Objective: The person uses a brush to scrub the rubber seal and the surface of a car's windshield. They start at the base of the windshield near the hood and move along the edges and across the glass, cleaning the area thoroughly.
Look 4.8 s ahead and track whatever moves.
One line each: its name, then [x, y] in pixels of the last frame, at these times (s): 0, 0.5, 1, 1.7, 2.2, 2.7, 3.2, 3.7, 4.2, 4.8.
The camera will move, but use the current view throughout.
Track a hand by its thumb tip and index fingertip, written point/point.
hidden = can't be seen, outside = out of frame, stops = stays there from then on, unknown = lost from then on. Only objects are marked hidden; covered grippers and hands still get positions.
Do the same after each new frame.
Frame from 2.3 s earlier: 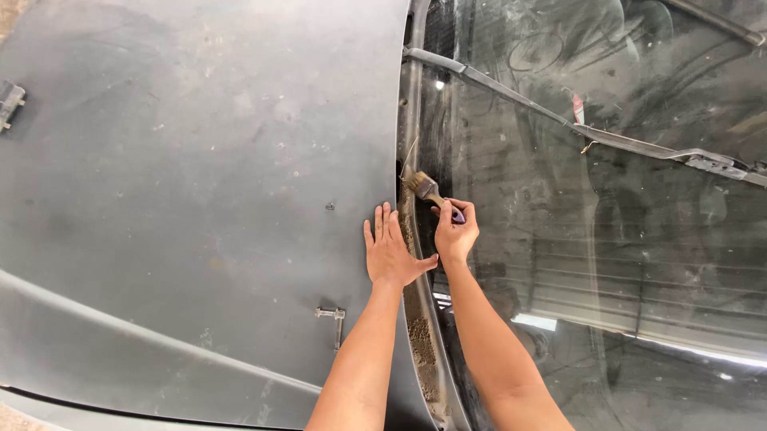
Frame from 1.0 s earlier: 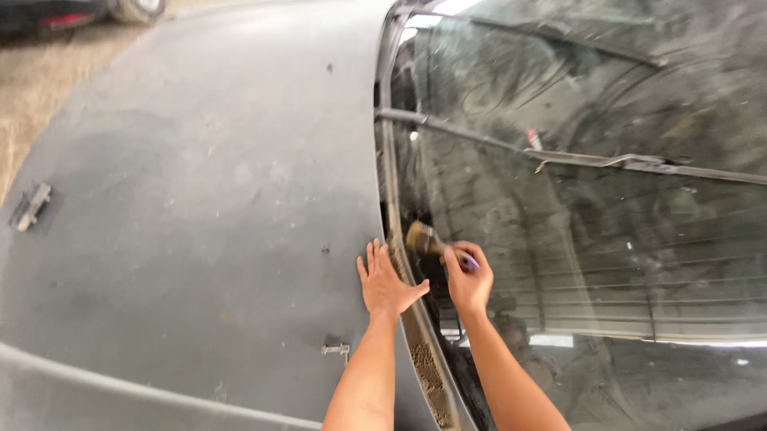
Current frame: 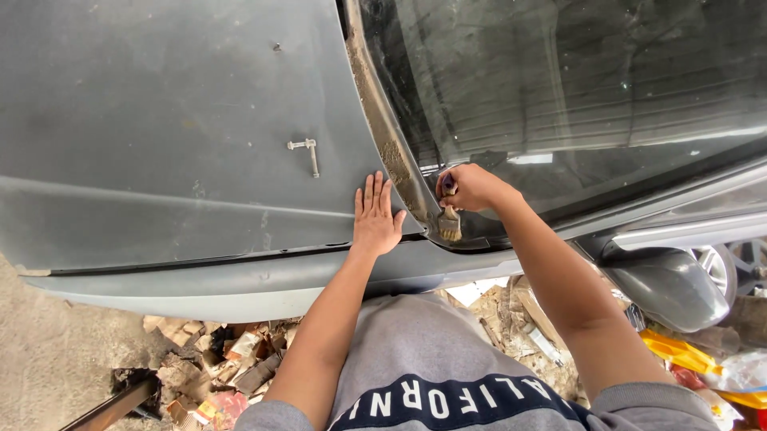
paintbrush with purple-tipped handle: [448, 210] [458, 215] [471, 209] [417, 168] [412, 151] [431, 183] [438, 173] [440, 194] [434, 174] [432, 167]
right hand: [442, 206]/[441, 197] [451, 221]/[449, 213] [474, 210]/[477, 204] [417, 165]/[410, 163] [413, 151]/[405, 147] [429, 181]/[424, 175] [442, 167]/[437, 159] [440, 191]/[434, 183] [435, 170]/[440, 165] [432, 162]/[434, 153]

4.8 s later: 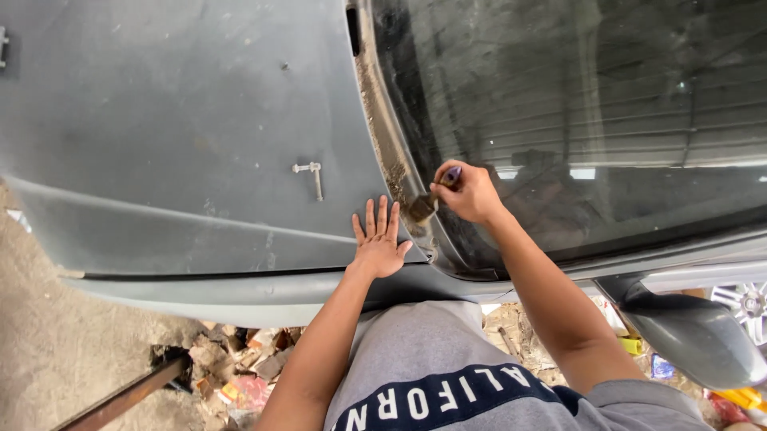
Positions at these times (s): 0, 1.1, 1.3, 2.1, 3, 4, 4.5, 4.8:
paintbrush with purple-tipped handle: [433, 195] [431, 216] [443, 225] [443, 214] [429, 164] [399, 75] [409, 65] [413, 52]
left hand: [410, 241]/[396, 204] [409, 243]/[395, 205] [409, 243]/[395, 205] [411, 244]/[398, 206] [412, 245]/[401, 206] [407, 156]/[366, 113] [405, 122]/[354, 75] [403, 115]/[353, 70]
right hand: [434, 190]/[435, 181] [432, 212]/[441, 217] [441, 227]/[452, 225] [437, 208]/[436, 203] [423, 154]/[418, 148] [399, 62]/[400, 58] [410, 48]/[413, 47] [414, 33]/[418, 32]

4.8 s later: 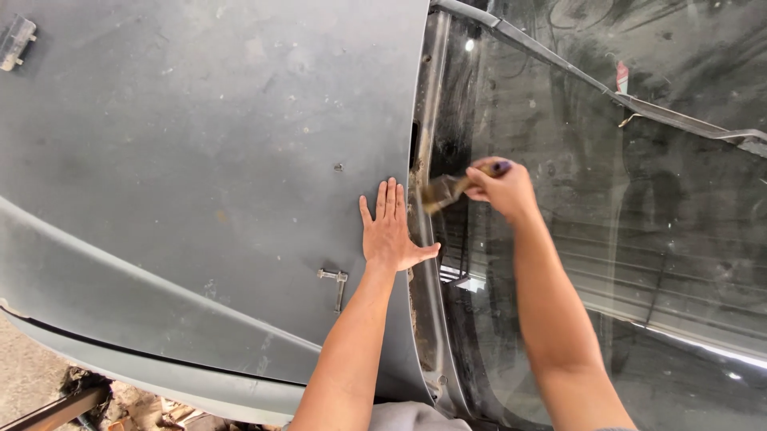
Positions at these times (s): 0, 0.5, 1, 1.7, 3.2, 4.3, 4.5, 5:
paintbrush with purple-tipped handle: [463, 184] [448, 160] [476, 158] [447, 149] [440, 207] [476, 152] [463, 158] [451, 162]
right hand: [469, 170]/[472, 168] [456, 149]/[458, 148] [484, 161]/[489, 162] [454, 142]/[456, 141] [447, 209]/[449, 209] [482, 146]/[486, 146] [470, 151]/[475, 151] [456, 155]/[456, 153]

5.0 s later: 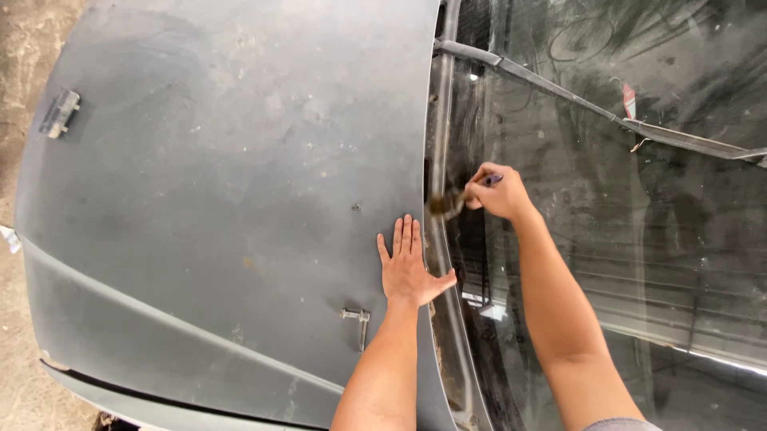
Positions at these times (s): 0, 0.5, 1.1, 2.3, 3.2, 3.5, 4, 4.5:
paintbrush with purple-tipped handle: [463, 196] [465, 199] [470, 162] [474, 253] [493, 396] [477, 395] [474, 345] [463, 337]
left hand: [454, 275]/[416, 223] [454, 276]/[417, 223] [454, 274]/[417, 222] [437, 273]/[416, 224] [410, 292]/[413, 264] [412, 365]/[416, 336] stops
right hand: [466, 190]/[467, 188] [469, 191]/[472, 186] [470, 160]/[478, 153] [480, 261]/[480, 257] [496, 385]/[493, 388] [475, 390]/[473, 380] [479, 340]/[477, 336] [464, 335]/[463, 329]

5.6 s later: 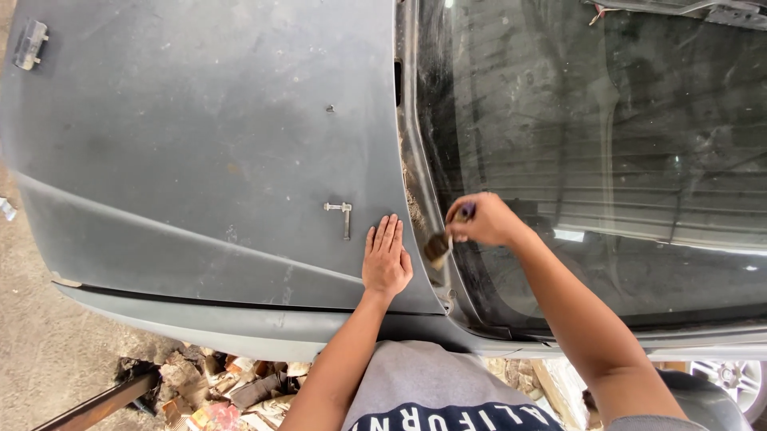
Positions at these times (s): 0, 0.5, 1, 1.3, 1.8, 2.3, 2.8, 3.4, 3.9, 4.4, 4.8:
paintbrush with purple-tipped handle: [448, 235] [429, 200] [437, 226] [431, 174] [428, 191] [430, 182] [420, 98] [447, 149] [426, 106] [449, 45] [432, 91]
left hand: [400, 248]/[401, 223] [399, 248]/[401, 222] [399, 247]/[399, 221] [399, 248]/[399, 222] [404, 231]/[398, 203] [397, 167]/[390, 141] [395, 138]/[388, 113] stops
right hand: [450, 234]/[446, 222] [427, 201]/[423, 191] [436, 225]/[432, 215] [436, 173]/[435, 163] [431, 187]/[427, 183] [430, 183]/[426, 175] [418, 99]/[417, 90] [451, 149]/[446, 142] [433, 104]/[425, 97] [457, 46]/[460, 38] [435, 94]/[439, 90]

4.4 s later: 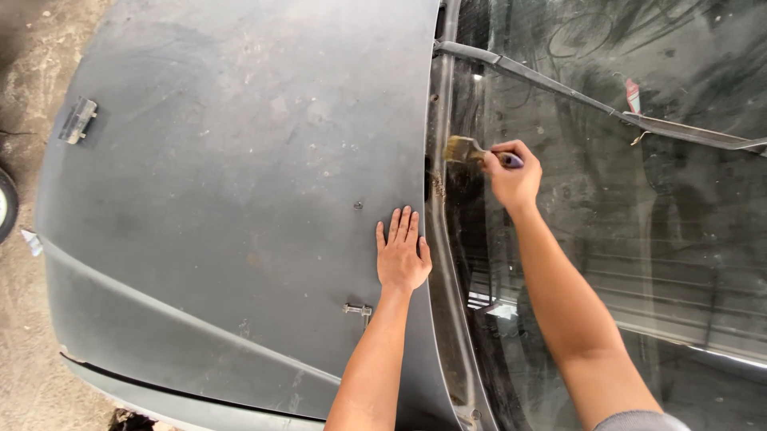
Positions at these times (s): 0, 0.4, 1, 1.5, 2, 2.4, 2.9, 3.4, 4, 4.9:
paintbrush with purple-tipped handle: [481, 154] [462, 198] [469, 191] [467, 216] [473, 183] [466, 174] [449, 121] [451, 63] [439, 215] [461, 186]
left hand: [422, 242]/[416, 214] [422, 242]/[416, 214] [422, 242]/[416, 214] [422, 242]/[415, 215] [420, 242]/[415, 215] [421, 242]/[415, 214] [423, 241]/[414, 213] [418, 165]/[412, 144] [415, 169]/[418, 148] [420, 251]/[421, 226]
right hand: [489, 156]/[493, 149] [464, 201]/[469, 198] [473, 192]/[479, 189] [474, 218]/[476, 215] [479, 187]/[482, 180] [475, 165]/[474, 163] [458, 128]/[448, 121] [453, 74]/[449, 61] [445, 227]/[437, 224] [467, 202]/[463, 200]

